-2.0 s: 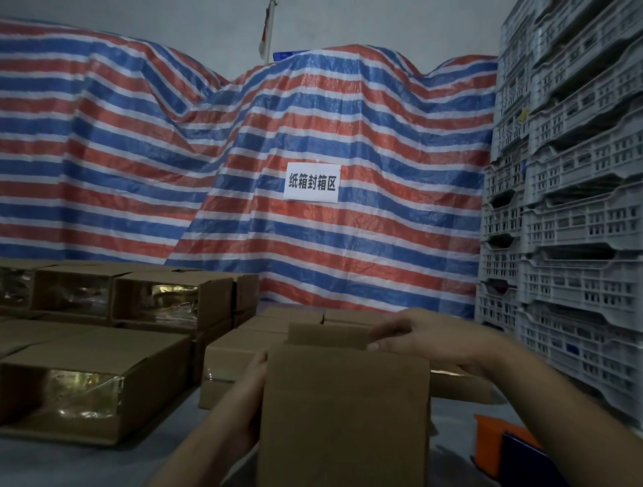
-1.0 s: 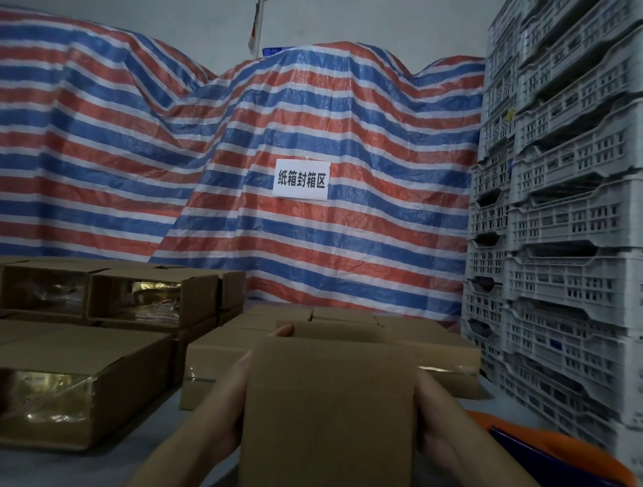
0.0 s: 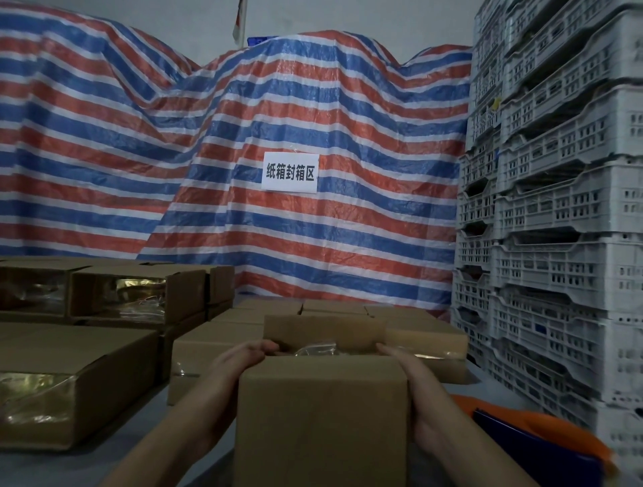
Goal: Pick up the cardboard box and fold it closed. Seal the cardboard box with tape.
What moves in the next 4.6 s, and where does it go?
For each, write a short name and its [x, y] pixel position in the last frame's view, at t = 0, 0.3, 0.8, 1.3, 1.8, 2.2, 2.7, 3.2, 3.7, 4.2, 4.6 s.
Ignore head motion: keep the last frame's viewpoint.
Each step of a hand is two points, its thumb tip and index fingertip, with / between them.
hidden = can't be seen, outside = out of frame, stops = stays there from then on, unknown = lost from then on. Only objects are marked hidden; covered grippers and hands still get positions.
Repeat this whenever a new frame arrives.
brown cardboard box: [323, 412] [323, 413] [323, 421] [324, 416] [323, 427] [321, 427] [323, 432] stops
orange and blue tape dispenser: [532, 442] [532, 442] [532, 442] [532, 442] [532, 442] [530, 449] [520, 453] [516, 458] [410, 257] [358, 314] [352, 312]
left hand: [265, 347]/[283, 353] [265, 351]/[273, 339] [261, 351]/[279, 339] [302, 333]/[308, 343] [356, 395]/[349, 345] [354, 397]/[348, 346] [358, 399]/[345, 357] [360, 393]/[346, 358] [320, 309]/[329, 333] [268, 281]/[307, 317] [288, 289]/[301, 308]
right hand: [370, 342]/[354, 359] [373, 352]/[373, 336] [371, 359]/[359, 325] [373, 359]/[357, 363] [424, 334]/[413, 329] [472, 430]/[514, 420] [480, 421]/[527, 447] [477, 413]/[530, 446] [397, 203]/[393, 237] [338, 255]/[338, 287] [334, 255]/[333, 288]

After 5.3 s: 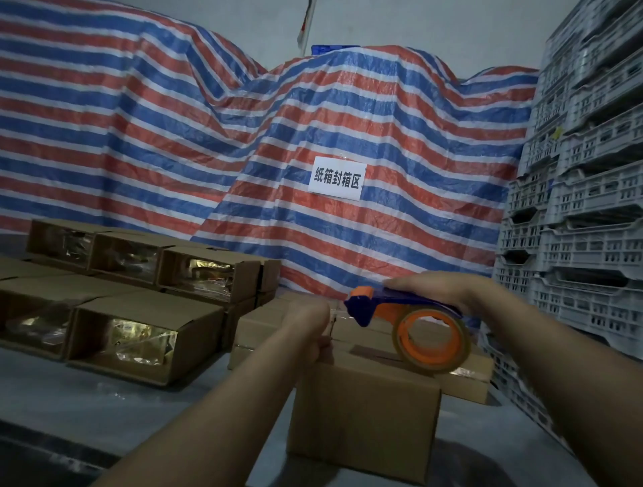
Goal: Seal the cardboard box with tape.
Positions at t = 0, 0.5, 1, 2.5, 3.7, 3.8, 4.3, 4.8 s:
orange and blue tape dispenser: [414, 326] [402, 333] [393, 334] [384, 339] [468, 368] [471, 363] [517, 388] [537, 399]
left hand: [322, 314]/[328, 311] [306, 319]/[300, 322] [299, 321]/[292, 327] [321, 338]/[316, 355] [395, 386]/[366, 365] [395, 384]/[365, 366] [405, 389]/[371, 374] [450, 408]/[420, 366]
right hand: [381, 280]/[389, 304] [366, 290]/[378, 306] [357, 294]/[370, 312] [351, 309]/[353, 309] [414, 317]/[435, 335] [416, 313]/[438, 336] [446, 334]/[458, 349] [455, 335]/[466, 362]

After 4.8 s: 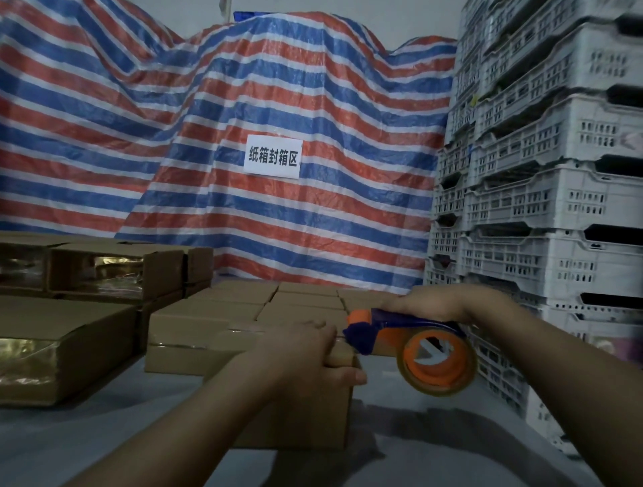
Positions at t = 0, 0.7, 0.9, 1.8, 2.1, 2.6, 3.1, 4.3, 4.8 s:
brown cardboard box: [296, 392] [293, 394] [295, 396] [294, 392] [296, 391] [296, 392] [291, 391] [414, 286] [403, 339]
orange and blue tape dispenser: [417, 347] [408, 338] [432, 368] [438, 413] [444, 407] stops
left hand: [364, 370]/[341, 334] [364, 372]/[359, 325] [364, 373]/[358, 322] [363, 372]/[357, 325] [362, 373]/[359, 322] [354, 384]/[346, 309] [335, 389]/[347, 312] [385, 253]/[370, 257] [385, 320]/[372, 329]
right hand: [371, 299]/[385, 322] [383, 320]/[403, 305] [409, 338]/[426, 340] [395, 333]/[421, 367] [354, 327]/[354, 337] [345, 361]/[339, 365] [347, 316]/[324, 329] [438, 257]/[432, 272] [421, 326]/[420, 334]

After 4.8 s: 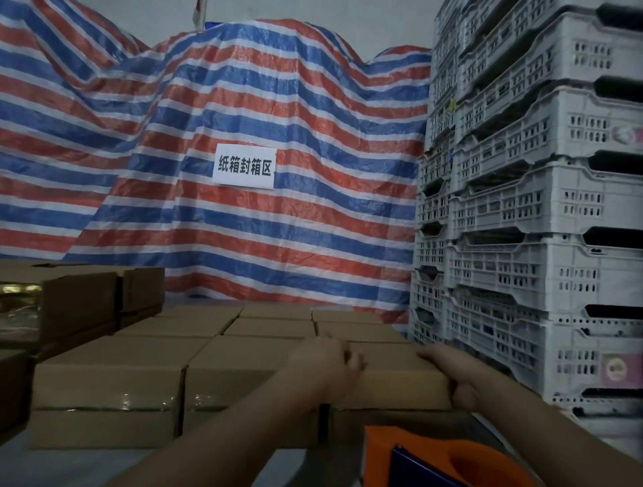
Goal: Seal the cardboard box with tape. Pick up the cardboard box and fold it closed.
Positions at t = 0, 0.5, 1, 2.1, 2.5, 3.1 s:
brown cardboard box: [387, 377] [381, 377] [355, 392] stops
brown cardboard box: [45, 304] [45, 304] [45, 304] [45, 304] [29, 306] [49, 300]
left hand: [364, 352]/[349, 365] [361, 344]/[342, 356] [165, 306]/[144, 344] outside outside outside
right hand: [409, 355]/[408, 365] [415, 332]/[415, 343] [239, 304]/[233, 331] outside outside/[34, 235] [44, 286]/[41, 276]

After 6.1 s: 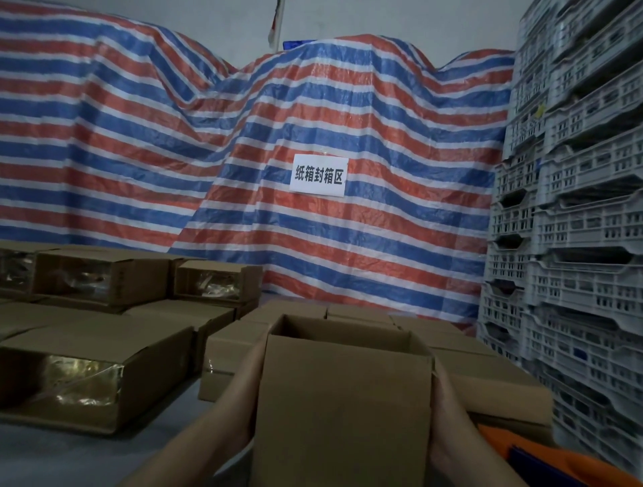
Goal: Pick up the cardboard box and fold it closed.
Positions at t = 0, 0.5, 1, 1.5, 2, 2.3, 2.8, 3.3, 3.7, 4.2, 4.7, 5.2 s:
brown cardboard box: hidden hidden [345, 405] [345, 402] [343, 412] [344, 414] [345, 417] [353, 423] [354, 422] [351, 433] [353, 439] [352, 439]

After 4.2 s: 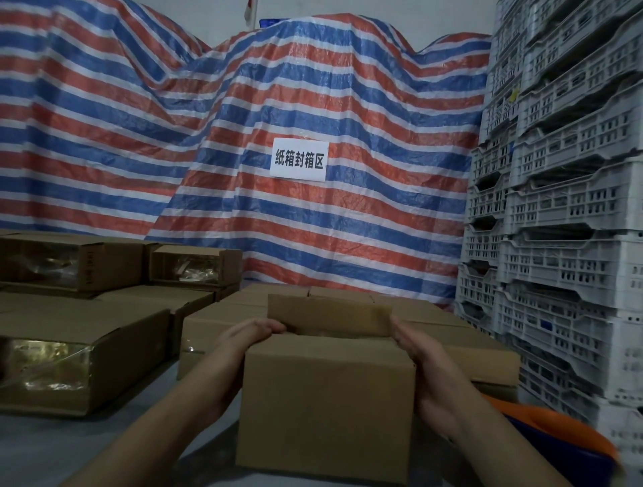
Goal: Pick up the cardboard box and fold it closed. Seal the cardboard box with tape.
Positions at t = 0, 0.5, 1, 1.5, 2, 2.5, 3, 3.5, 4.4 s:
orange and blue tape dispenser: [553, 442] [553, 442] [553, 442] [553, 442] [553, 442] [527, 452] [417, 272] [358, 290] [362, 292]
brown cardboard box: [327, 397] [328, 402] [328, 403] [332, 411] [330, 408] [328, 409] [328, 403] [329, 406] [334, 407]
left hand: [272, 325]/[287, 329] [266, 326]/[282, 317] [264, 326]/[285, 329] [387, 377]/[375, 327] [383, 376]/[368, 330] [385, 376]/[368, 350] [325, 271]/[345, 311] [294, 266]/[312, 284] [272, 307]/[276, 293]
right hand: [382, 314]/[367, 324] [372, 341]/[366, 312] [374, 339]/[360, 334] [375, 340]/[361, 333] [455, 346]/[464, 353] [470, 407]/[512, 422] [393, 221]/[387, 263] [336, 239]/[341, 273] [339, 249]/[347, 277]

